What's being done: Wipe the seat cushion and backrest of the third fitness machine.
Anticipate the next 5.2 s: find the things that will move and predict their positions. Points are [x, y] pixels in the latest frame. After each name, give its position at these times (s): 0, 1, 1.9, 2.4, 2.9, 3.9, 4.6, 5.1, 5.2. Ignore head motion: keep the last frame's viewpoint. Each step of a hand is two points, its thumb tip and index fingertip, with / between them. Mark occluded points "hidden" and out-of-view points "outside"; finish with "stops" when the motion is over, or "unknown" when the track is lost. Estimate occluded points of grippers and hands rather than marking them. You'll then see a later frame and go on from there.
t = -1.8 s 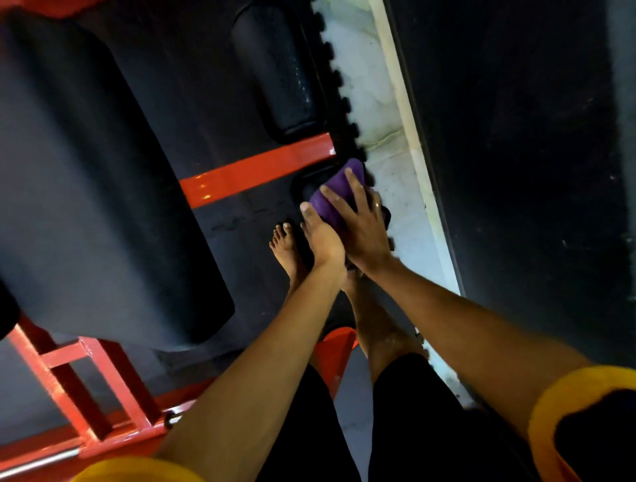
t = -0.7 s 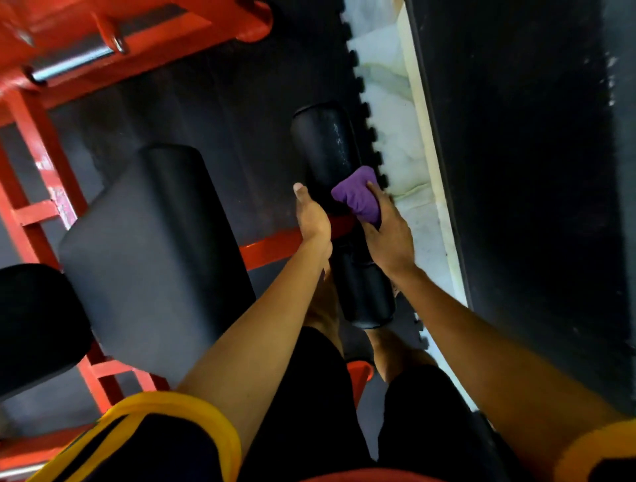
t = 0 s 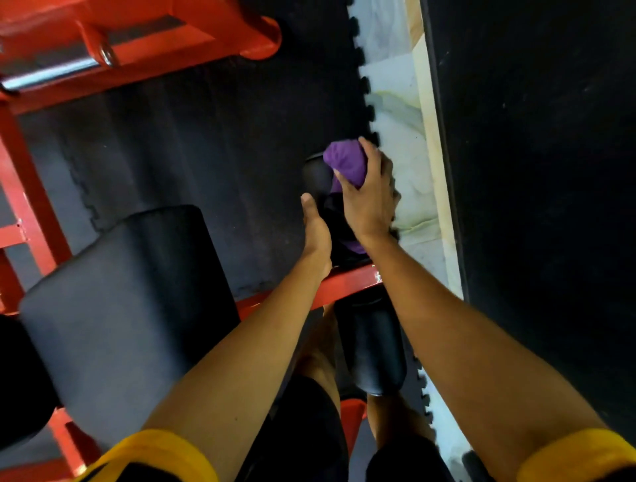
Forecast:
purple cleaning cloth: [346, 164] [353, 174] [354, 252] [352, 231] [340, 179] [353, 242] [349, 241] [347, 216] [355, 256]
left hand: [307, 184]/[323, 196] [313, 195]/[305, 192] [303, 204]/[334, 212] [298, 192]/[311, 201] [317, 207]/[320, 202] [308, 202]/[336, 219] [289, 206]/[322, 217] [291, 199]/[323, 212] [288, 196]/[324, 208]
right hand: [335, 175]/[361, 143] [339, 196]/[364, 155] [347, 276]/[352, 236] [347, 260]/[353, 222] [335, 218]/[342, 174] [349, 261]/[353, 218] [347, 271]/[345, 231] [347, 250]/[350, 209] [350, 281]/[354, 240]

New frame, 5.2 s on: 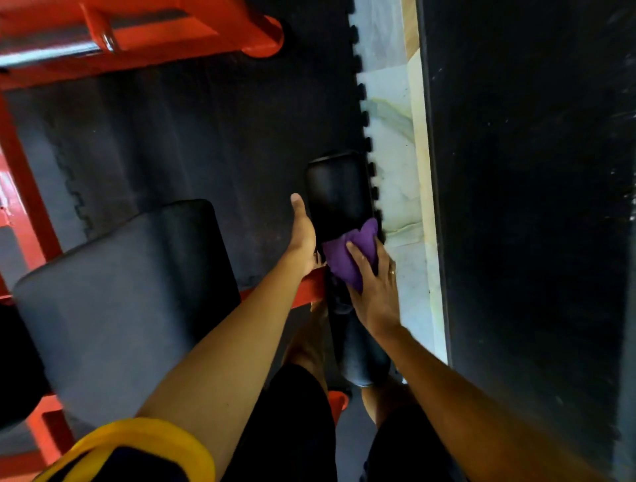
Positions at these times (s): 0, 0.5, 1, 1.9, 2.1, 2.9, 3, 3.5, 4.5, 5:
purple cleaning cloth: [351, 254] [338, 186] [349, 180] [355, 170] [346, 245] [352, 245] [344, 197] [347, 222] outside outside
left hand: [292, 194]/[323, 208] [298, 188]/[324, 204] [302, 193]/[339, 202] [296, 198]/[327, 198] [298, 197]/[329, 200] [303, 198]/[331, 214] [313, 198]/[329, 213] [323, 227]/[336, 232] outside outside
right hand: [345, 277]/[352, 239] [337, 224]/[341, 184] [340, 199]/[354, 165] [340, 203]/[361, 167] [343, 276]/[349, 239] [350, 260]/[353, 226] [346, 220]/[350, 186] [351, 263]/[348, 230] outside outside

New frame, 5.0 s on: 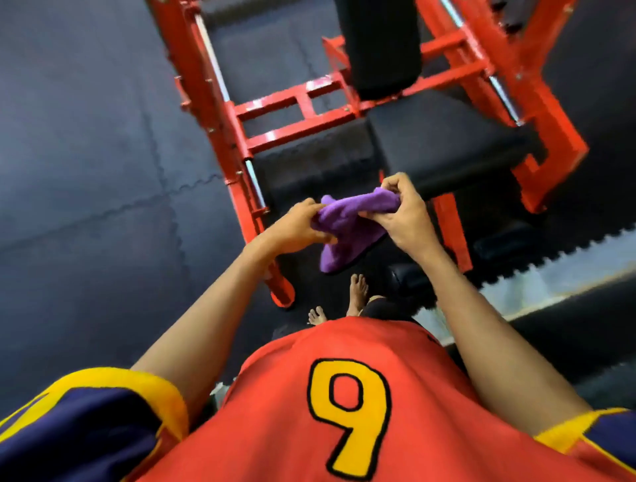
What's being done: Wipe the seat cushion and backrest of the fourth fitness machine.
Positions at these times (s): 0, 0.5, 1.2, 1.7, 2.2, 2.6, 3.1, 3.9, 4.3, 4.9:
purple cleaning cloth: [353, 225] [223, 203] [50, 260] outside outside outside outside outside outside outside
left hand: [334, 240]/[331, 223] [196, 261]/[191, 249] [18, 305]/outside outside outside outside outside outside outside outside
right hand: [360, 214]/[381, 198] [226, 191]/[219, 159] [45, 208]/[40, 200] outside outside outside outside outside outside outside

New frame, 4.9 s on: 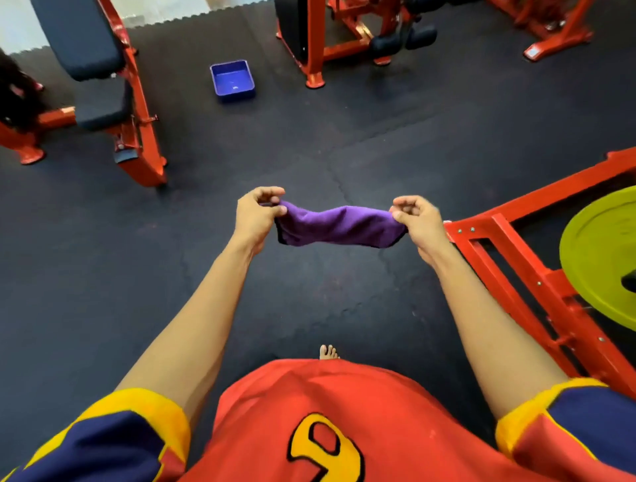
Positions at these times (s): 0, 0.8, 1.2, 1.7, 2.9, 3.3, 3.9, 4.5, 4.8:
purple cleaning cloth: [340, 226] [357, 68] [397, 20] outside outside outside outside outside outside
left hand: [280, 211]/[280, 191] [322, 33]/[325, 37] outside outside outside outside outside outside outside
right hand: [396, 215]/[397, 201] [411, 59]/[405, 61] [443, 11]/[438, 16] outside outside outside outside outside outside

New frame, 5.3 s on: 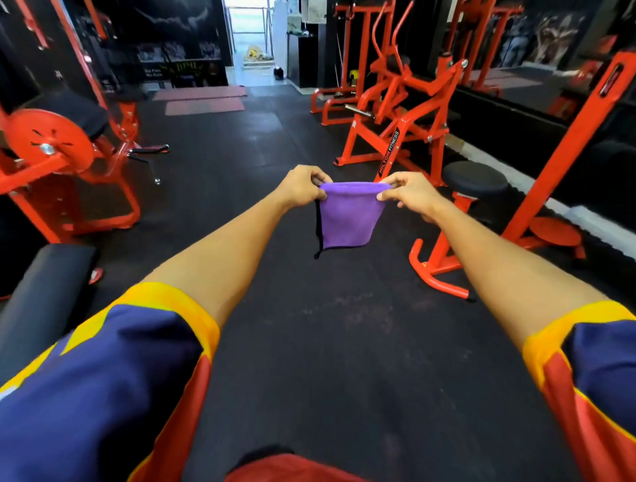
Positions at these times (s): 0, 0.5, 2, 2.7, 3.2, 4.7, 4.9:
purple cleaning cloth: [350, 214] [358, 161] [423, 93] [478, 88] [490, 83] [475, 73] [464, 71]
left hand: [320, 202]/[328, 190] [343, 141]/[345, 131] [417, 85]/[421, 80] [474, 78]/[477, 74] [486, 75]/[489, 72] [467, 69]/[467, 68] [456, 68]/[456, 66]
right hand: [379, 202]/[378, 193] [382, 148]/[381, 142] [437, 89]/[440, 86] [492, 81]/[494, 79] [503, 79]/[506, 78] [481, 66]/[480, 65] [468, 64]/[468, 62]

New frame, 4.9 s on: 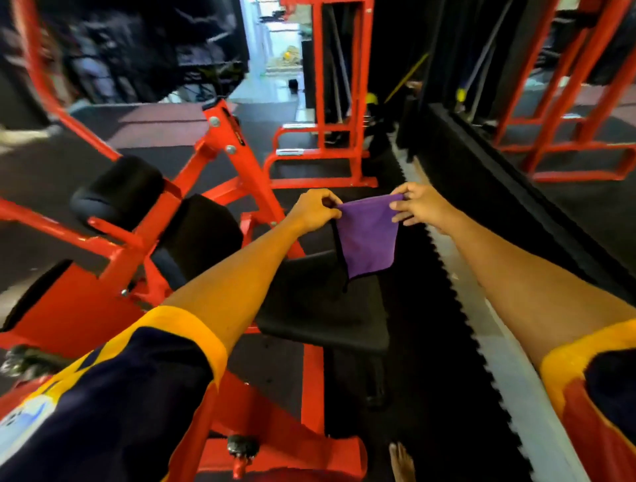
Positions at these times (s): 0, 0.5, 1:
purple cleaning cloth: [368, 235] [279, 199] [172, 208]
left hand: [333, 218]/[335, 209] [242, 196]/[240, 186] [113, 198]/[117, 193]
right hand: [389, 207]/[390, 198] [291, 167]/[288, 158] [175, 170]/[169, 163]

